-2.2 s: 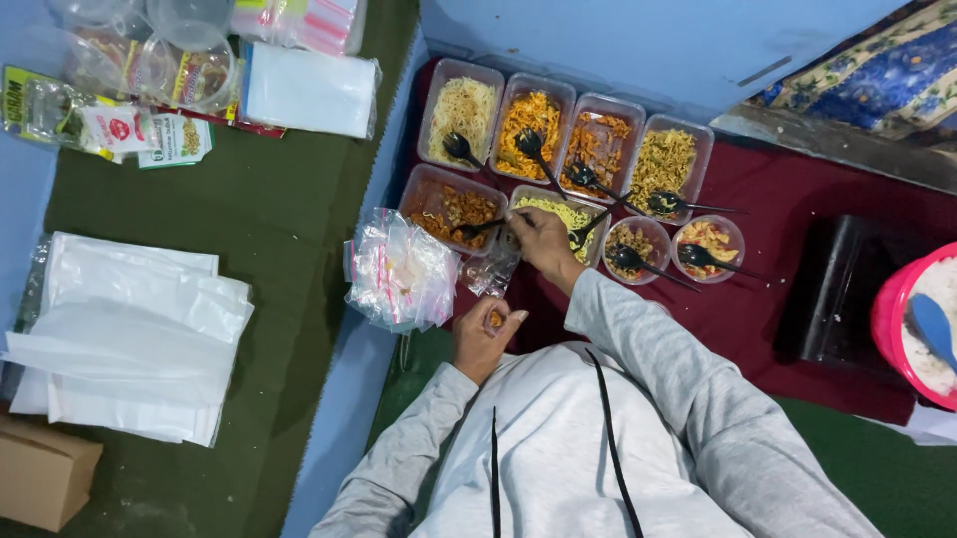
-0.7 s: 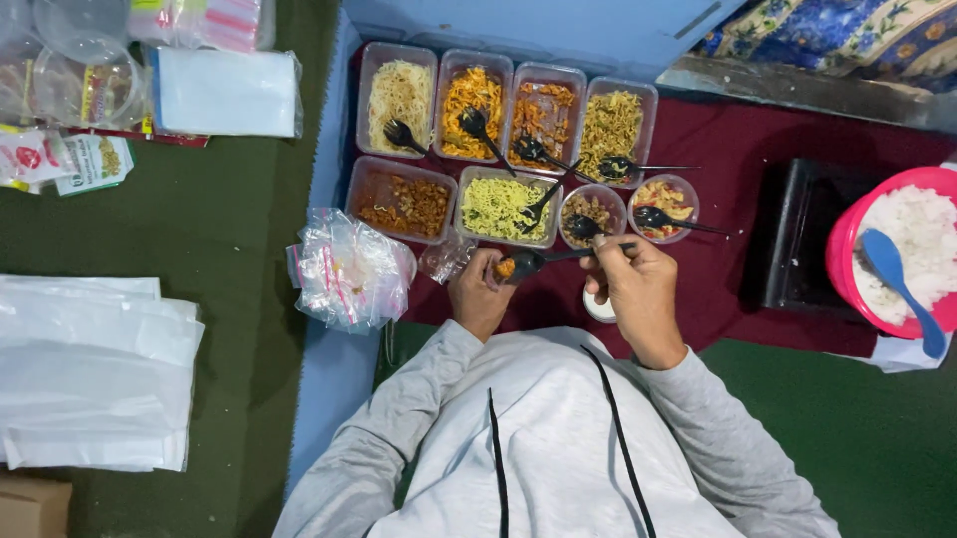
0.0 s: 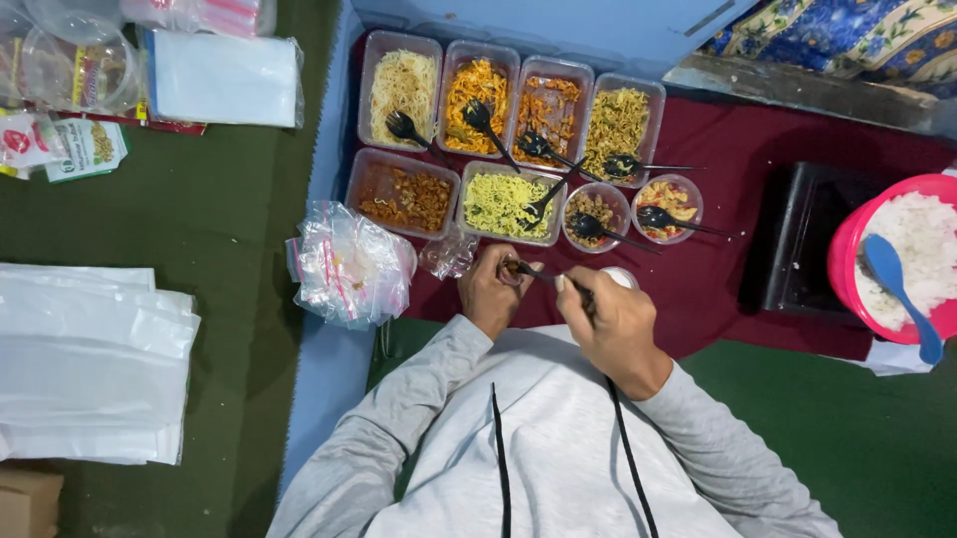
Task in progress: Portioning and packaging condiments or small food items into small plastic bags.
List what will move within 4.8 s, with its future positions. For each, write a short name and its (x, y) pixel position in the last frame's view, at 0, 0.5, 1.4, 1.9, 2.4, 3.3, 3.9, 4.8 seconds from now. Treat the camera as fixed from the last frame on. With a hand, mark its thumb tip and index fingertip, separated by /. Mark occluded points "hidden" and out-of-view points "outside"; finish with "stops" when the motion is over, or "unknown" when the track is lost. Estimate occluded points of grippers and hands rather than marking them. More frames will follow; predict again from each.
small clear zip bag with orange food: (508, 271) (514, 270) (488, 295) (482, 286) (558, 267) (571, 258) (572, 266) (588, 291)
black plastic spork: (549, 279) (556, 290) (463, 195) (458, 182) stops
left hand: (535, 270)/(518, 260) (534, 262)/(527, 257) (518, 289)/(501, 289) (513, 279)/(496, 277) (590, 261)/(572, 254) (599, 246)/(574, 241) (604, 258)/(575, 224) (537, 246)/(580, 249)
right hand: (565, 280)/(565, 276) (572, 293)/(570, 293) (492, 187)/(489, 200) (513, 208)/(519, 200) (572, 298)/(578, 285) (583, 283)/(581, 278) (587, 285)/(588, 286) (627, 308)/(630, 321)

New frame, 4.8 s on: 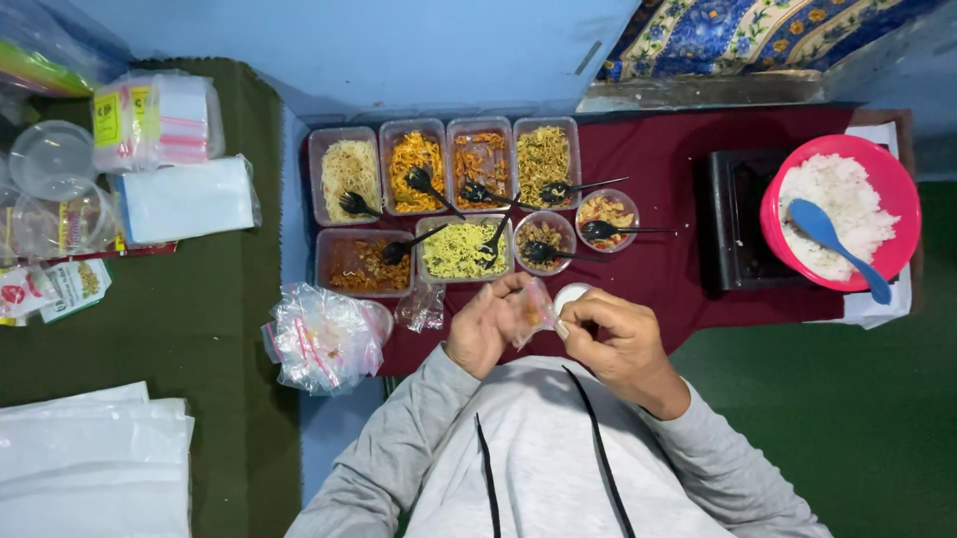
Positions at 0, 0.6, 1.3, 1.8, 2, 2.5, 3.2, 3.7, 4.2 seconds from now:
left hand: (485, 280)/(530, 274) (532, 297)/(540, 277) (519, 284)/(531, 286) (524, 290)/(530, 287) (529, 294)/(532, 290) (522, 340)/(516, 326) (506, 341)/(505, 330) (502, 344)/(498, 332) (500, 343)/(498, 334)
right hand: (560, 322)/(564, 333) (557, 304)/(563, 311) (545, 308)/(544, 297) (561, 294)/(556, 287) (563, 296)/(556, 289) (552, 292)/(541, 292) (559, 294)/(553, 296) (532, 306)/(526, 305) (537, 310)/(536, 292)

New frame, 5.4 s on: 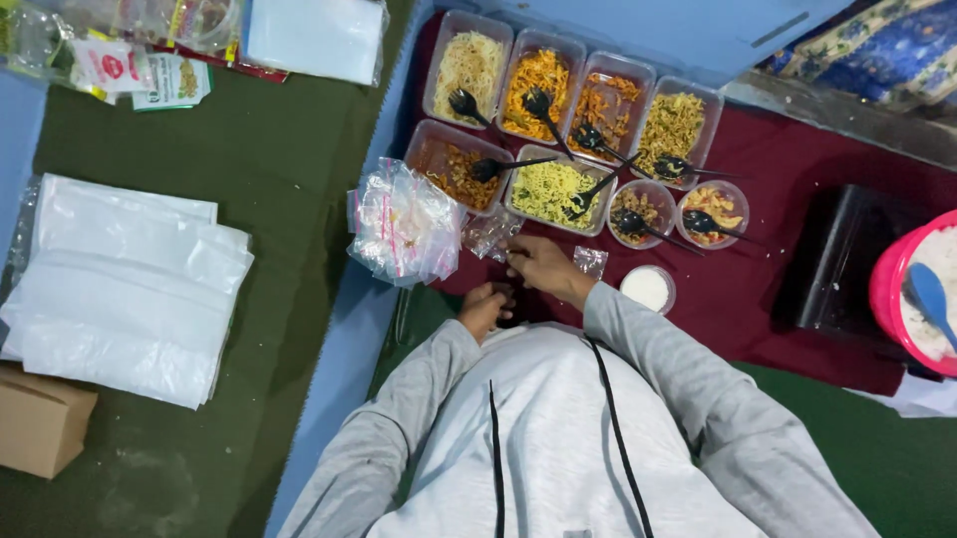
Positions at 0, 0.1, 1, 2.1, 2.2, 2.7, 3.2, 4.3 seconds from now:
small empty clear zip bag: (492, 238) (492, 237) (552, 273) (555, 294) (546, 296) (486, 250) stops
small empty clear zip bag: hidden hidden (497, 234) (497, 234) (497, 234) (495, 239) (493, 240) (570, 268)
left hand: (503, 297)/(495, 286) (501, 299)/(503, 291) (495, 265)/(523, 266) (562, 289)/(564, 286) (550, 287)/(552, 284) (484, 295)/(482, 290) (486, 295)/(483, 292) (526, 256)/(552, 256)
right hand: (513, 259)/(504, 249) (504, 257)/(497, 245) (570, 307)/(558, 294) (575, 292)/(570, 293) (568, 295)/(567, 299) (504, 251)/(506, 246) (502, 254)/(506, 222) (616, 285)/(601, 261)

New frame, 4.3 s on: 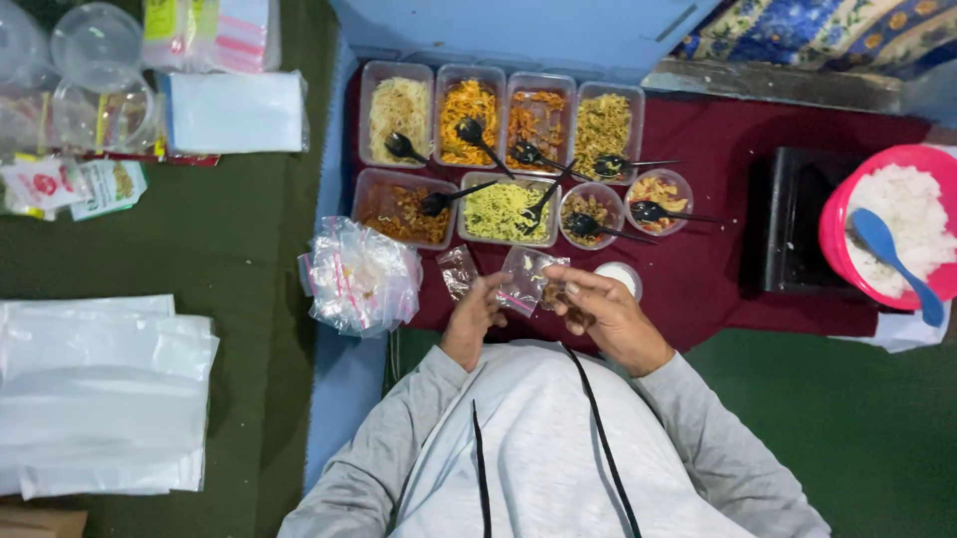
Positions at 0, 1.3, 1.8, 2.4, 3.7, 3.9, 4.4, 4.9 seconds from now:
small empty clear zip bag: (528, 279) (553, 298) (550, 289) (550, 294) (555, 291) (556, 286) (559, 309) (562, 306)
left hand: (481, 277)/(510, 270) (543, 296)/(543, 285) (533, 282)/(532, 278) (547, 296)/(548, 291) (534, 291)/(534, 290) (534, 284)/(534, 281) (572, 308)/(583, 272) (583, 301)/(581, 277)
right hand: (570, 290)/(552, 268) (563, 292)/(555, 285) (571, 289)/(581, 291) (561, 303)/(569, 294) (582, 294)/(578, 283) (590, 291)/(588, 278) (565, 303)/(566, 291) (571, 306)/(572, 294)

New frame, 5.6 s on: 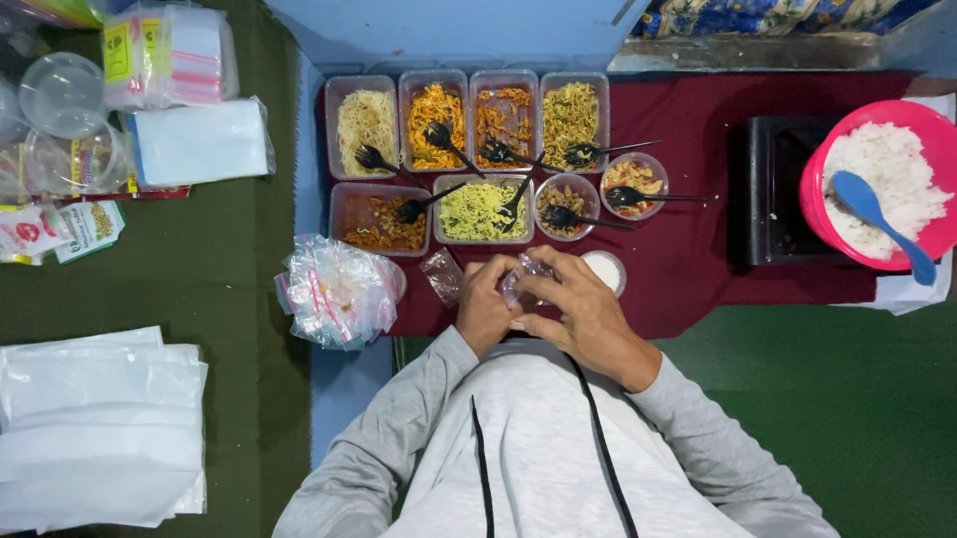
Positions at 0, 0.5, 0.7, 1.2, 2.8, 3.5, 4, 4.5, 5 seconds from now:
small empty clear zip bag: (516, 285) (519, 289) (519, 288) (517, 293) (489, 283) (501, 298) (509, 318) (503, 303) (501, 304)
left hand: (526, 301)/(521, 277) (549, 320)/(520, 284) (550, 313)/(525, 286) (546, 311)/(527, 290) (522, 286)/(508, 281) (533, 321)/(523, 300) (534, 366)/(548, 298) (536, 335)/(528, 300) (537, 329)/(530, 283)

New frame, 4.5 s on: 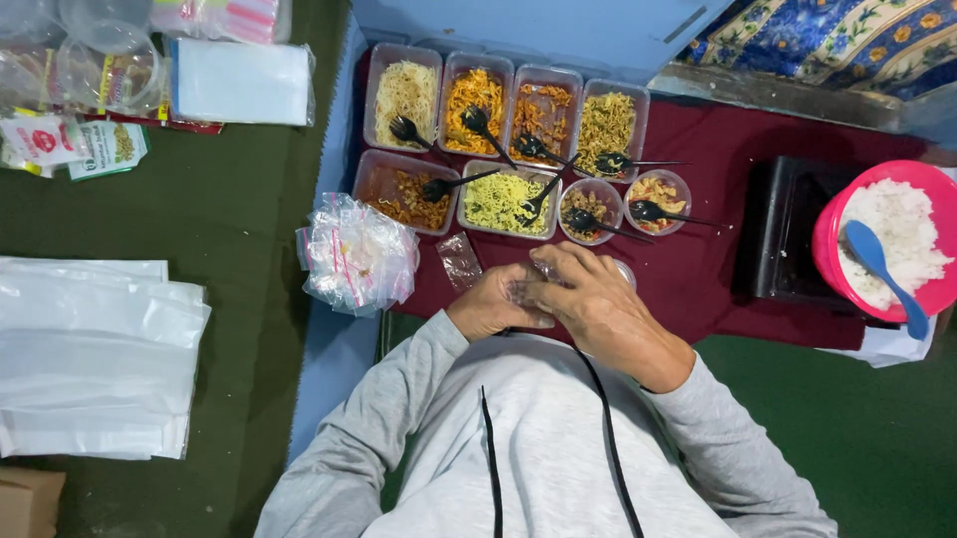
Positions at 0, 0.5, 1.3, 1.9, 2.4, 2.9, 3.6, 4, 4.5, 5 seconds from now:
small empty clear zip bag: (523, 291) (520, 292) (512, 290) (477, 287) (465, 294) (466, 288) (466, 286) (467, 290) (467, 290) (472, 275)
black plastic spork: (543, 193) (543, 193) (543, 193) (543, 193) (543, 193) (547, 190) (549, 183) (552, 185) (554, 195) (578, 194)
left hand: (549, 328)/(545, 293) (550, 322)/(550, 276) (541, 316)/(538, 282) (508, 301)/(497, 287) (496, 303)/(483, 293) (499, 297)/(487, 291) (499, 293)/(487, 286) (498, 295)/(486, 289) (497, 293)/(487, 288) (503, 278)/(492, 275)
right hand: (538, 302)/(529, 296) (533, 304)/(517, 289) (522, 302)/(507, 298) (578, 187)/(583, 174) (569, 166)/(577, 157) (540, 194)/(540, 186) (562, 179)/(558, 172) (563, 183)/(559, 177) (573, 185)/(569, 184) (601, 184)/(601, 189)

